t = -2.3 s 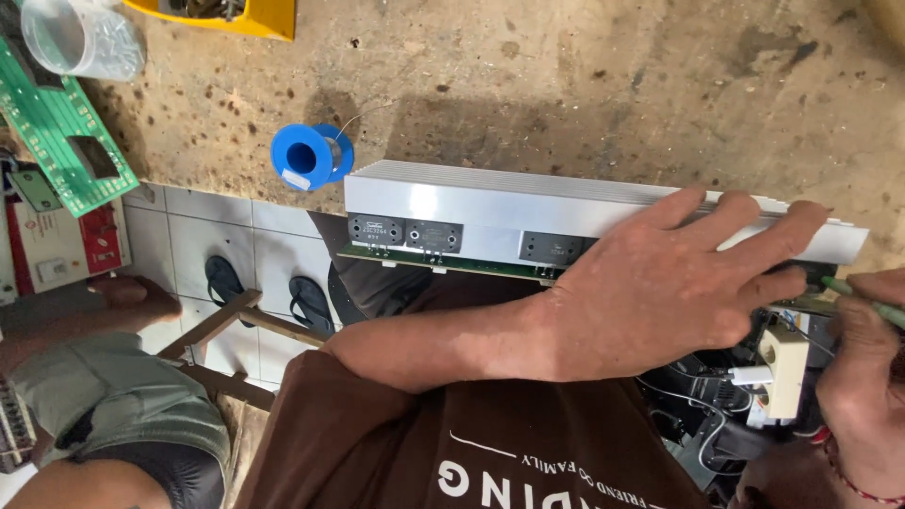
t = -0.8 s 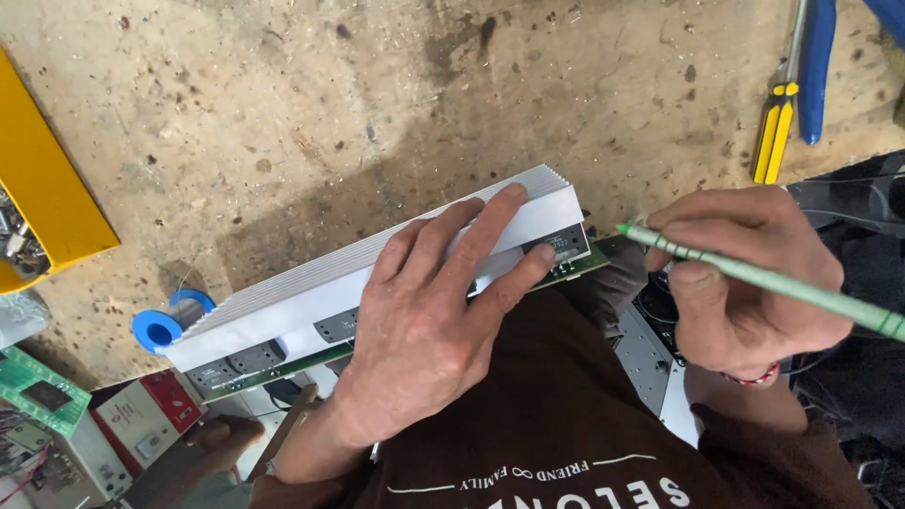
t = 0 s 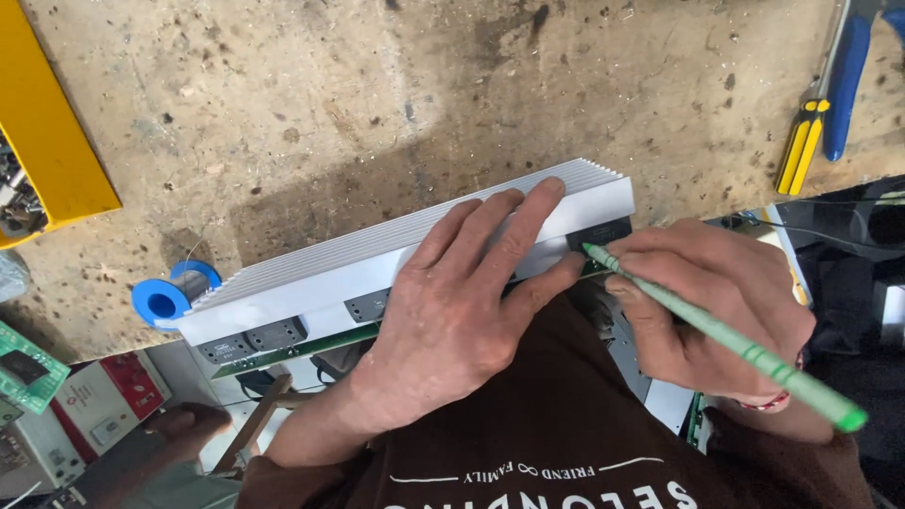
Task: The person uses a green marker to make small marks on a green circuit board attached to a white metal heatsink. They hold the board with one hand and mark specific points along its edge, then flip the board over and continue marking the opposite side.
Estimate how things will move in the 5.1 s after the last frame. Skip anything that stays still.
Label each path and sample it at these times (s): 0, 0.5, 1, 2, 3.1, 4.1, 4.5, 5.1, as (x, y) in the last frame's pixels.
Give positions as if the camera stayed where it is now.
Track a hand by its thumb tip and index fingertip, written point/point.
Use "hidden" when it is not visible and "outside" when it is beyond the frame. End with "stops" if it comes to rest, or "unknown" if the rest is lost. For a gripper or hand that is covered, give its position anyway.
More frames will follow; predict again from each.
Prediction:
green marker pen: (714, 331) (652, 339) (660, 328) (669, 311) (773, 318) (597, 341) (564, 349) (569, 341)
left hand: (573, 265)/(559, 232) (570, 283)/(564, 253) (560, 280)/(564, 258) (537, 269)/(570, 262) (561, 262)/(575, 255) (454, 294)/(471, 284) (449, 296)/(470, 283) (445, 293)/(465, 285)
right hand: (607, 274)/(627, 259) (584, 273)/(593, 266) (584, 266)/(593, 261) (591, 261)/(597, 252) (640, 256)/(669, 257) (506, 299)/(514, 282) (495, 299)/(503, 285) (504, 290)/(507, 274)

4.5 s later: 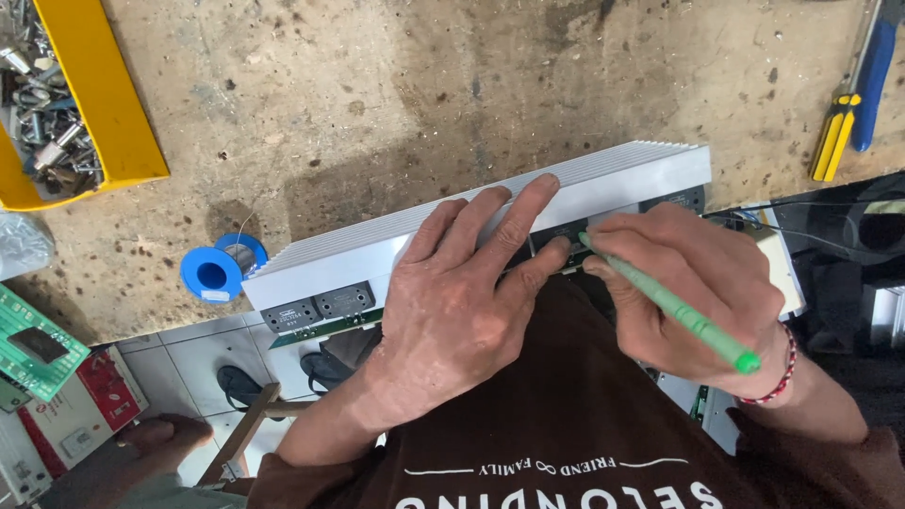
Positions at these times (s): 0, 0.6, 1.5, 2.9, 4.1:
green marker pen: (666, 298) (669, 292) (735, 293) (674, 295) (674, 296)
left hand: (534, 257)/(557, 243) (532, 253)/(553, 245) (538, 252)/(560, 243) (539, 257)/(557, 247) (555, 256)/(557, 246)
right hand: (590, 255)/(599, 240) (598, 246)/(601, 231) (618, 249)/(625, 237) (590, 253)/(600, 237) (571, 268)/(589, 249)

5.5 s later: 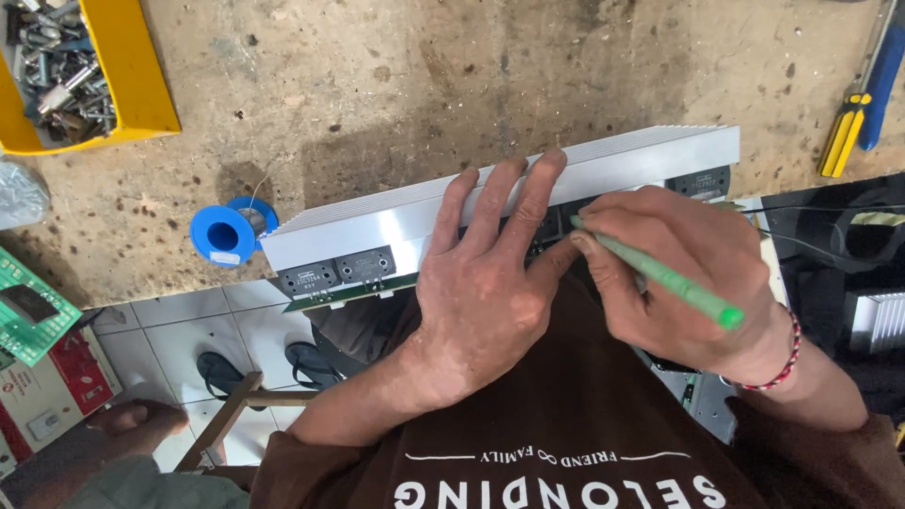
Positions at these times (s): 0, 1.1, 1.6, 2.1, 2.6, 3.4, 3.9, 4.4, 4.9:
green marker pen: (655, 269) (660, 266) (769, 252) (729, 260) (664, 267) (632, 284) (636, 278) (646, 270) (627, 280)
left hand: (576, 227)/(569, 232) (568, 226)/(577, 227) (564, 224)/(605, 210) (532, 254)/(536, 224) (513, 232)/(527, 222) (508, 238)/(529, 224) stops
right hand: (583, 234)/(592, 218) (592, 228)/(594, 216) (633, 213)/(657, 202) (591, 226)/(615, 214) (561, 236)/(580, 219) (552, 241)/(573, 225) (554, 239)/(563, 227) (559, 228)/(569, 217) (560, 239)/(561, 226)

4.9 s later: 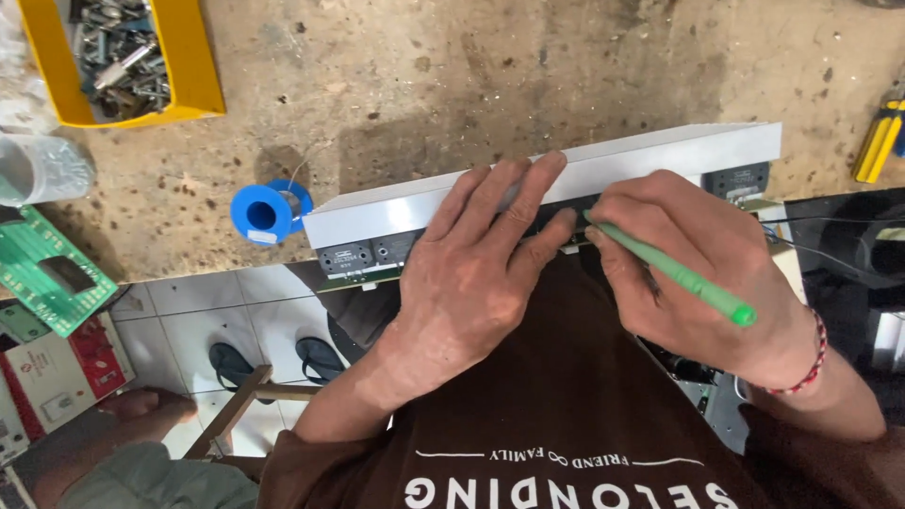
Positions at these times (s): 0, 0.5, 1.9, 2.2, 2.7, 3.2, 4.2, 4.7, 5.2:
green marker pen: (667, 266) (785, 232) (641, 290) (675, 256) (681, 241) (769, 241) (722, 254) (667, 246) (635, 270)
left hand: (542, 229)/(566, 213) (540, 216)/(567, 211) (559, 220)/(573, 205) (550, 220)/(568, 210) (544, 216)/(567, 209) (544, 216)/(568, 210) (581, 231)/(577, 203) (557, 220)/(566, 215) (553, 222)/(559, 221)
right hand: (599, 225)/(603, 211) (675, 219)/(674, 192) (604, 228)/(603, 212) (603, 210)/(604, 210) (612, 203)/(601, 209) (629, 207)/(631, 203) (604, 231)/(617, 208) (571, 231)/(584, 212) (562, 235)/(568, 225)

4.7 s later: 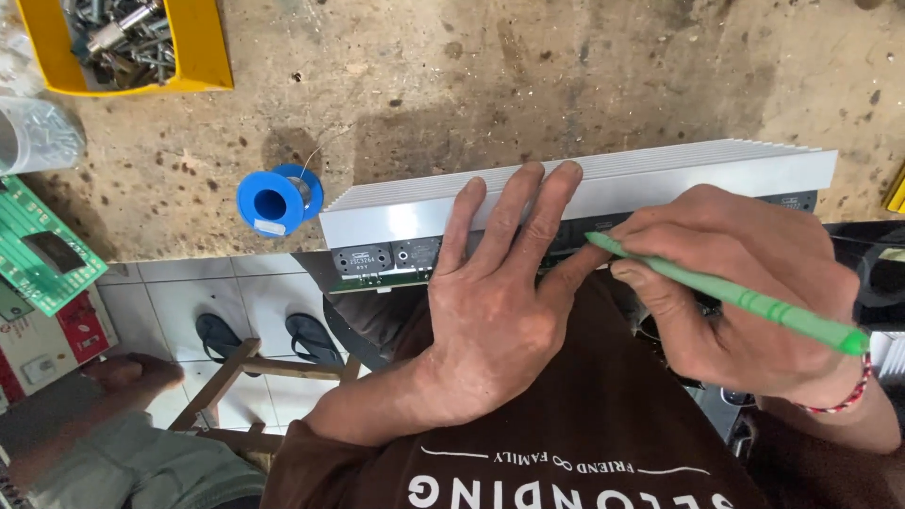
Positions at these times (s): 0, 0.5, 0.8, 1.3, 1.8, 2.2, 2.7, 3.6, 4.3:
green marker pen: (723, 290) (684, 311) (690, 303) (674, 318) (676, 307) (677, 299) (774, 274) (752, 301) (620, 344)
left hand: (596, 243)/(604, 236) (592, 244)/(595, 242) (592, 245)/(603, 235) (594, 244)/(589, 242) (597, 244)/(589, 237) (594, 247)/(585, 246) (587, 245)/(612, 239) (551, 271)/(548, 240) (531, 247)/(541, 233)
right hand: (615, 260)/(632, 242) (604, 263)/(613, 254) (607, 259)/(612, 250) (600, 264)/(610, 253) (600, 258)/(611, 250) (599, 256)/(614, 246) (705, 262)/(693, 245) (626, 267)/(645, 239) (565, 262)/(572, 248)

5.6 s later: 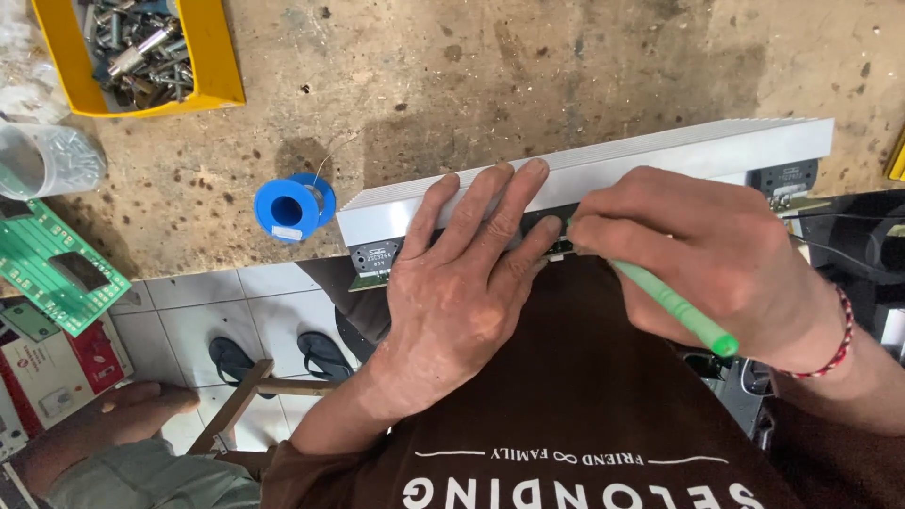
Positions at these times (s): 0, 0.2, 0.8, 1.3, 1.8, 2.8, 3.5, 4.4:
green marker pen: (653, 287) (647, 288) (656, 313) (770, 253) (727, 265) (588, 307) (603, 280) (636, 290)
left hand: (544, 234)/(553, 219) (545, 233)/(551, 220) (546, 235)/(553, 221) (538, 231)/(552, 223) (550, 233)/(556, 218) (531, 251)/(545, 238) (529, 253)/(544, 243) (529, 249)/(550, 231)
right hand: (602, 225)/(580, 232) (597, 224)/(580, 237) (606, 234)/(578, 250) (665, 229)/(662, 207) (604, 235)/(625, 214) (528, 255)/(543, 244) (536, 255)/(542, 238) (553, 246)/(549, 245)

